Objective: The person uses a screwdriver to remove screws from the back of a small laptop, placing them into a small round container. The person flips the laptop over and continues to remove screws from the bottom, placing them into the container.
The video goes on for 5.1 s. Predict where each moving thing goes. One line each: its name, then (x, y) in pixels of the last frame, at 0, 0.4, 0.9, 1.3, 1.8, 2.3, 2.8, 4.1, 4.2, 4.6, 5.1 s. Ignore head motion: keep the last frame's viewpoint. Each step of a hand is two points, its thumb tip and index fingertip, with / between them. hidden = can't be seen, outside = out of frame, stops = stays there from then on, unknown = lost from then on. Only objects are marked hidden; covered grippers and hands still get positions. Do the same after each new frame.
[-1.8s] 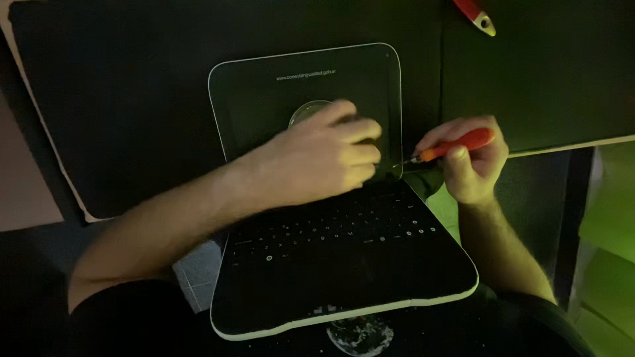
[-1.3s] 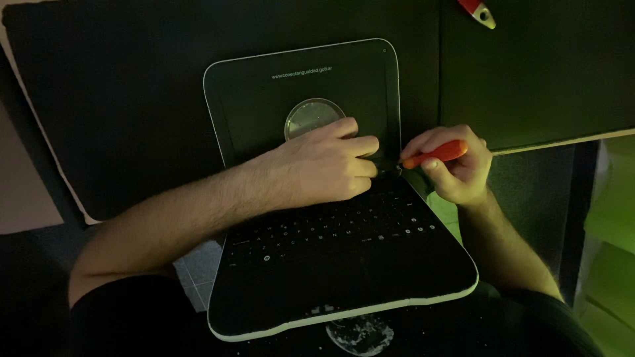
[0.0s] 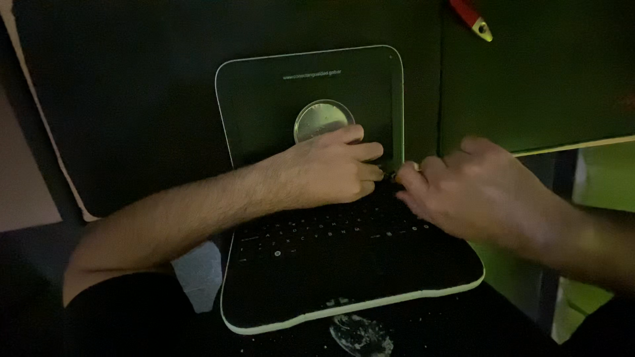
orange-handled screwdriver: (399, 178) (407, 177) (406, 178) (406, 177) (403, 177) (406, 178) (404, 174) (374, 91) (365, 95) (357, 94) (363, 96)
left hand: (355, 180)/(358, 185) (350, 178)/(362, 180) (354, 176)/(356, 182) (351, 176)/(358, 182) (352, 176)/(357, 182) (351, 175)/(358, 182) (363, 177)/(357, 184) (315, 127)/(321, 97) (310, 135)/(318, 111) (312, 169)/(305, 107) (311, 172)/(314, 109)
right hand: (401, 197)/(429, 184) (426, 207)/(437, 189) (421, 204)/(431, 186) (412, 197)/(441, 188) (408, 197)/(438, 184) (406, 199)/(433, 187) (406, 187)/(435, 180) (371, 90)/(368, 77) (358, 94)/(361, 83) stops

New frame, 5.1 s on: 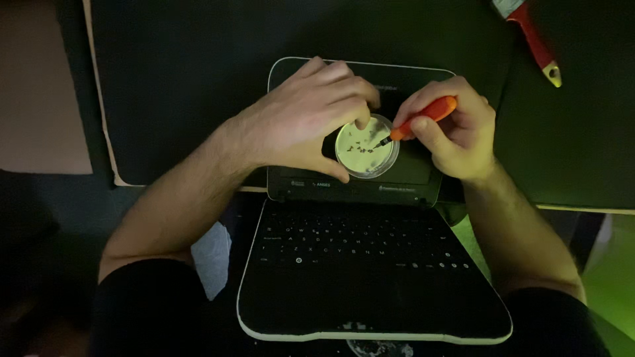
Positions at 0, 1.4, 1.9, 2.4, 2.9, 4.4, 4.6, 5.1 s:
orange-handled screwdriver: (417, 121) (444, 111) (437, 114) (415, 118) (412, 117) (420, 105) (381, 79) (332, 35)
small round metal container: (367, 146) (368, 145) (369, 146) (368, 146) (367, 147) (197, 90) (187, 84) (181, 80)
left hand: (343, 184)/(361, 123) (350, 187)/(368, 127) (352, 182)/(361, 128) (350, 183)/(366, 126) (350, 181)/(367, 126) (216, 128)/(179, 78) (209, 129)/(179, 56) (299, 96)/(283, 80)
right hand: (413, 116)/(416, 106) (449, 99)/(450, 90) (437, 101)/(444, 92) (410, 114)/(420, 103) (407, 114)/(414, 100) (434, 86)/(430, 86) (380, 55)/(376, 58) outside/(333, 9)

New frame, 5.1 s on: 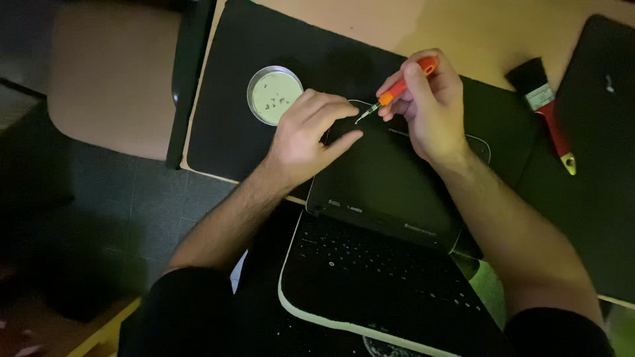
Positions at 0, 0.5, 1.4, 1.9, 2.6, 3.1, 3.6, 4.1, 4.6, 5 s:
orange-handled screwdriver: (399, 88) (399, 89) (398, 93) (397, 96) (395, 99) (397, 99) (403, 80) (378, 75) stops
left hand: (361, 128)/(355, 112) (356, 121)/(352, 119) (354, 122)/(350, 124) (353, 121)/(351, 125) (356, 120)/(344, 114) (351, 115)/(347, 117) (342, 119)/(331, 115) (352, 144)/(340, 130) (363, 159)/(342, 130) (363, 161)/(341, 130)
right hand: (409, 63)/(405, 71) (408, 66)/(404, 73) (403, 77)/(404, 78) (401, 81)/(405, 80) (388, 100)/(407, 85) (389, 99)/(407, 83) (394, 79)/(409, 53) (369, 79)/(376, 58) (366, 82)/(375, 62) (364, 83)/(374, 63)

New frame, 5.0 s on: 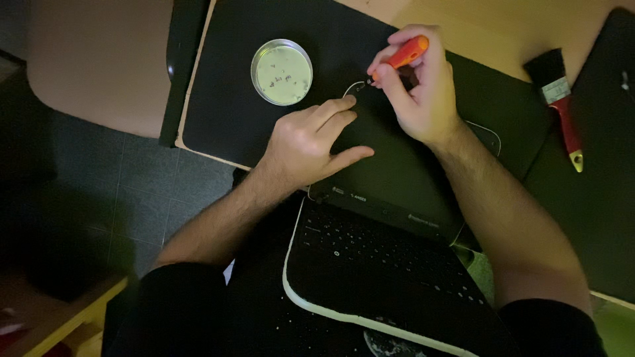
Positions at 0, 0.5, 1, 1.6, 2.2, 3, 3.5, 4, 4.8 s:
orange-handled screwdriver: (396, 61) (396, 62) (382, 73) hidden hidden hidden hidden hidden (364, 86)
right hand: (382, 65)/(394, 44) (381, 67)/(391, 46) (376, 85)/(374, 71) (353, 84)/(384, 66) (350, 74)/(398, 86) (350, 73)/(387, 67) (388, 74)/(387, 75) (371, 81)/(373, 80) (380, 84)/(376, 73)

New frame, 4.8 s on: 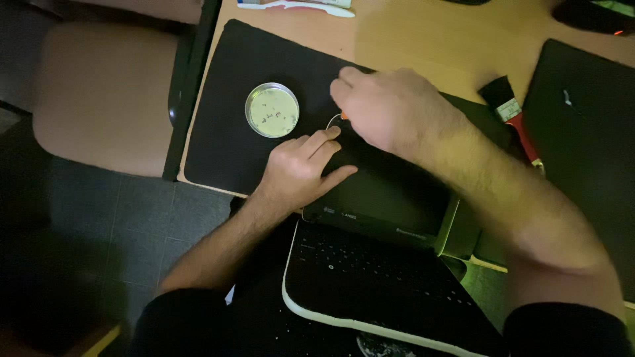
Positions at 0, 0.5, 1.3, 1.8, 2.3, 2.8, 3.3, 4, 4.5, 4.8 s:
orange-handled screwdriver: (344, 115) hidden hidden hidden hidden hidden hidden (385, 114) (453, 143) (512, 158)
left hand: (352, 165)/(337, 148) (352, 166)/(337, 147) (352, 165)/(336, 148) (353, 166)/(337, 148) (354, 166)/(337, 149) (353, 165)/(336, 149) (351, 165)/(336, 149) (354, 169)/(336, 151) (332, 145)/(336, 140) (315, 152)/(319, 150)
right hand: (358, 113)/(353, 103) (350, 110)/(348, 108) (358, 105)/(351, 102) (359, 110)/(349, 109) (360, 109)/(355, 109) (357, 110)/(346, 111) (354, 107)/(346, 111) (377, 120)/(383, 109) (441, 142)/(451, 135) (528, 138)/(493, 156)

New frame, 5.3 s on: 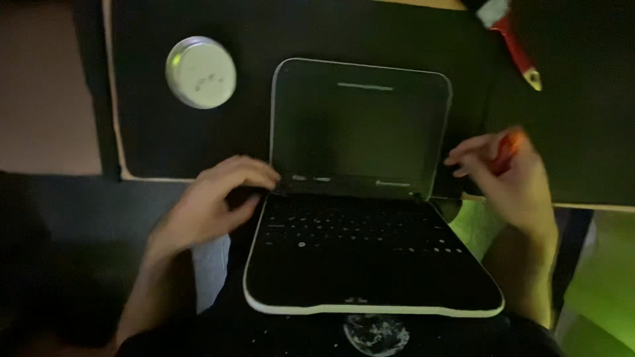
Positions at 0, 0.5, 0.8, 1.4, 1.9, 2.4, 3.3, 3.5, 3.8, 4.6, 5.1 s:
small black and white laptop: (363, 195) (362, 195) (376, 152) (364, 133) (361, 134) (358, 136) (347, 123) stops
orange-handled screwdriver: (504, 154) (522, 235) (535, 196) (474, 121) (456, 137) (449, 149) (447, 160) (385, 193) (309, 172) (251, 111) (250, 115)
small round metal container: (200, 72) (200, 72) (200, 72) (200, 72) (200, 72) (200, 72) (207, 89) (221, 119) (231, 138) stops
left hand: (256, 203)/(274, 187) (265, 233)/(268, 216) (270, 196)/(268, 166) (280, 137)/(275, 137) (290, 140)/(272, 96) (288, 138)/(273, 93) (241, 114)/(158, 53) (251, 147)/(184, 83) (265, 166)/(207, 106) (228, 141)/(221, 137) (230, 141)/(223, 137)
right hand: (466, 158)/(480, 162) (477, 261)/(507, 252) (475, 205)/(510, 201) (429, 139)/(467, 127) (426, 153)/(455, 102) (408, 179)/(449, 156) (433, 166)/(424, 168) (368, 205)/(365, 203) (291, 193)/(288, 178) (234, 120)/(241, 106) (233, 122)/(236, 110)

